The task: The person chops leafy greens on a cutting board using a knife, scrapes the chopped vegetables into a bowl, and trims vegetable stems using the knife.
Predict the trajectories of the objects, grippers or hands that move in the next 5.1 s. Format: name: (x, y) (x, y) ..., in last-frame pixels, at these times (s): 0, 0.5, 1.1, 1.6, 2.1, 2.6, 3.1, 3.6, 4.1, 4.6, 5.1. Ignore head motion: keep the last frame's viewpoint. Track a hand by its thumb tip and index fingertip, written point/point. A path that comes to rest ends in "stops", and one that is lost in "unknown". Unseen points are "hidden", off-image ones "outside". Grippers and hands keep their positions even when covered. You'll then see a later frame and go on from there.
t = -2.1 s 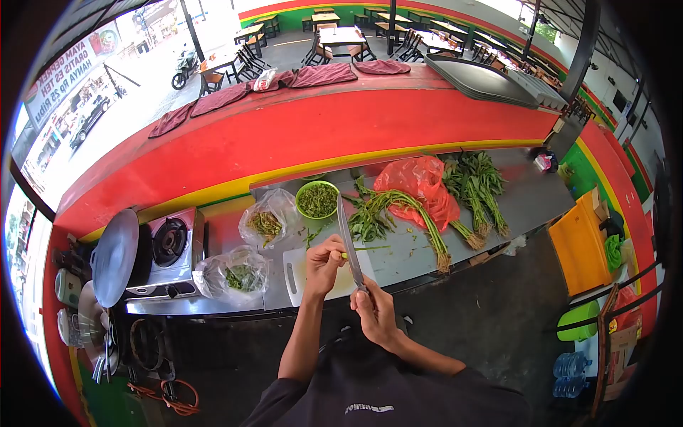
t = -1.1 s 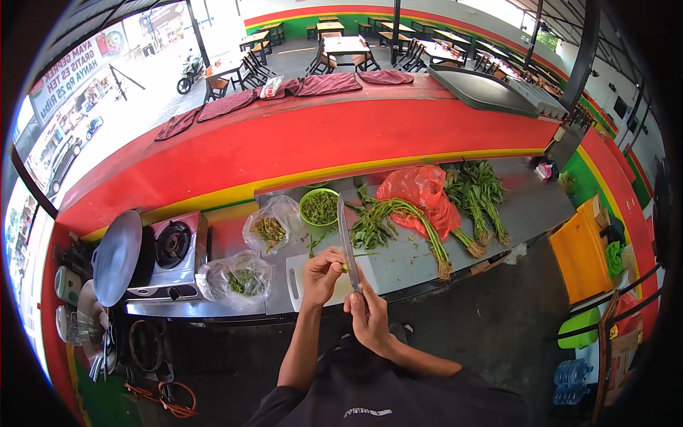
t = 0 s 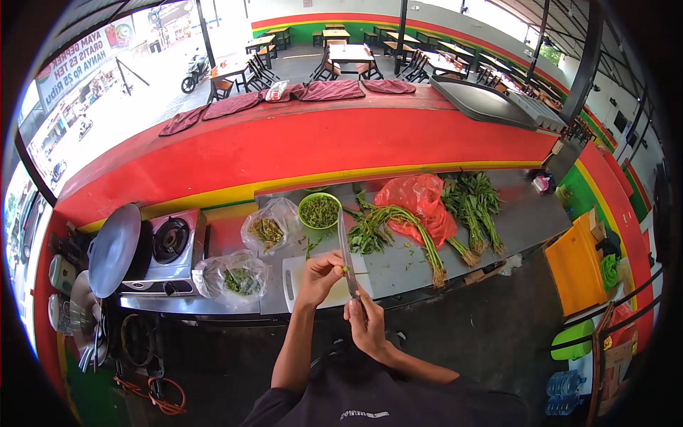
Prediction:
kitchen knife: (347, 259) (340, 257) (351, 254) (344, 260) (342, 257) (351, 252) (346, 263) (342, 258) (351, 261) (361, 282) (371, 269)
long green water spinach stem: (349, 272) (343, 278) (335, 284) (334, 280) (338, 279) (344, 280) (338, 273) (341, 279) (348, 279) (357, 284) (368, 282)
left hand: (342, 270)/(344, 271) (332, 255)/(341, 261) (341, 267)/(347, 273) (335, 263)/(338, 270) (337, 274)/(339, 279) (343, 271)/(349, 276) (336, 263)/(341, 269) (340, 275)/(344, 280) (342, 276)/(349, 279) (353, 287)/(361, 292) (363, 289)/(370, 295)
right hand: (350, 303)/(352, 277) (348, 299)/(346, 277) (357, 296)/(355, 276) (354, 300)/(351, 290) (352, 301)/(348, 287) (360, 294)/(355, 287) (355, 306)/(352, 292) (354, 304)/(353, 293) (366, 306)/(362, 296) (381, 319)/(376, 310) (388, 311)/(382, 301)

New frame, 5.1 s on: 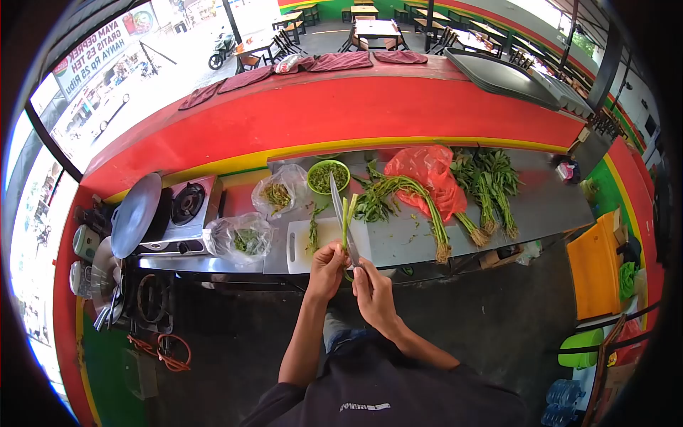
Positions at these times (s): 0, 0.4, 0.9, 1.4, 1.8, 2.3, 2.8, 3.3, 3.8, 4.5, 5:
kitchen knife: (344, 226) (339, 214) (351, 220) (356, 219) (360, 219) (356, 233) (339, 263) (347, 270) (346, 269) (342, 260) (336, 262)
long green water spinach stem: (345, 240) (339, 225) (348, 217) (360, 227) (354, 219) (359, 236) (357, 253) (356, 253) (352, 242) (360, 237) (350, 235)
left hand: (339, 247)/(345, 254) (332, 232)/(341, 237) (343, 223)/(355, 226) (357, 237)/(363, 244) (349, 230)/(357, 234) (343, 233)/(349, 231) (303, 264)/(328, 259) (303, 265)/(325, 268) (337, 274)/(341, 271) (359, 268)/(356, 268) (348, 255)/(344, 259)

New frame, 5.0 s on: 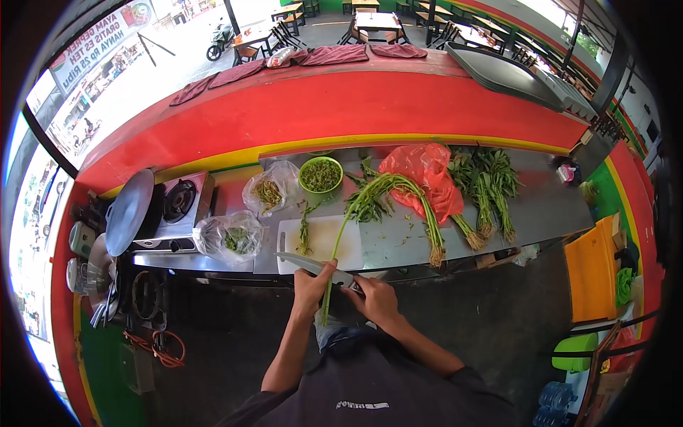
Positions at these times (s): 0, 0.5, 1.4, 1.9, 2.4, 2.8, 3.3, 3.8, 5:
kitchen knife: (322, 269) (328, 266) (329, 275) (321, 276) (328, 275) (322, 275) (336, 280) (330, 275) (330, 270)
long green water spinach stem: (337, 241) (340, 246) (325, 251) (327, 254) (331, 260) (323, 255) (333, 263) (343, 265) (338, 259)
left hand: (335, 263)/(331, 265) (341, 272)/(341, 279) (328, 266)/(328, 271) (329, 268)/(328, 272) (333, 272)/(333, 273) (326, 267)/(327, 271) (337, 272)/(337, 277) (343, 273)/(342, 277) (336, 263)/(336, 270)
right hand: (344, 290)/(355, 280) (348, 288)/(359, 279) (347, 296)/(359, 286) (343, 298)/(354, 287) (347, 299)/(359, 289) (342, 298)/(354, 287) (352, 303)/(364, 293) (348, 298)/(360, 288) (349, 295)/(361, 284)

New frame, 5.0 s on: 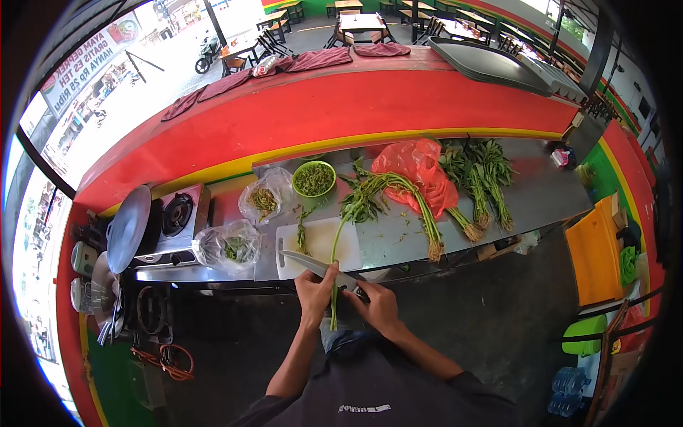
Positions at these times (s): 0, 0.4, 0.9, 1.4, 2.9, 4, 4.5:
kitchen knife: (327, 271) (334, 272) (326, 276) (328, 280) (320, 285) (324, 283) (328, 283)
long green water spinach stem: (334, 259) (329, 256) (320, 261) (319, 263) (325, 279) stops
left hand: (332, 263)/(333, 271) (331, 265)/(332, 275) (323, 265)/(324, 269) (320, 265)/(321, 268) (328, 280)/(330, 288) (323, 273)/(325, 276) (325, 272)/(327, 276)
right hand: (347, 294)/(358, 282) (351, 294)/(363, 284) (345, 297)/(357, 286) (347, 302)/(359, 291) (340, 308)/(353, 296) (344, 307)/(357, 294) (348, 305)/(362, 294)

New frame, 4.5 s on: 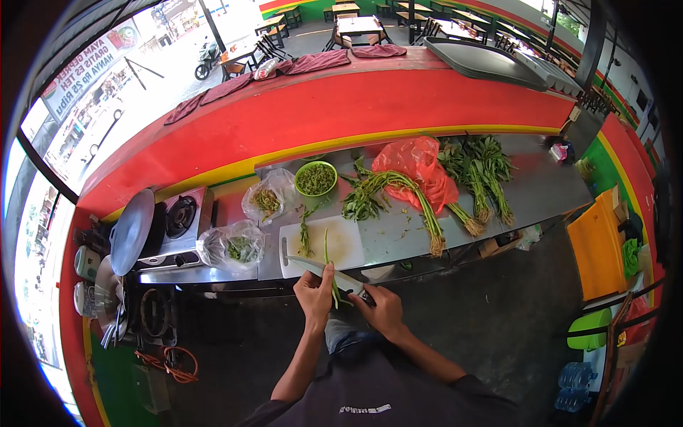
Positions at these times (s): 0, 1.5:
long green water spinach stem: (330, 269) (334, 286)

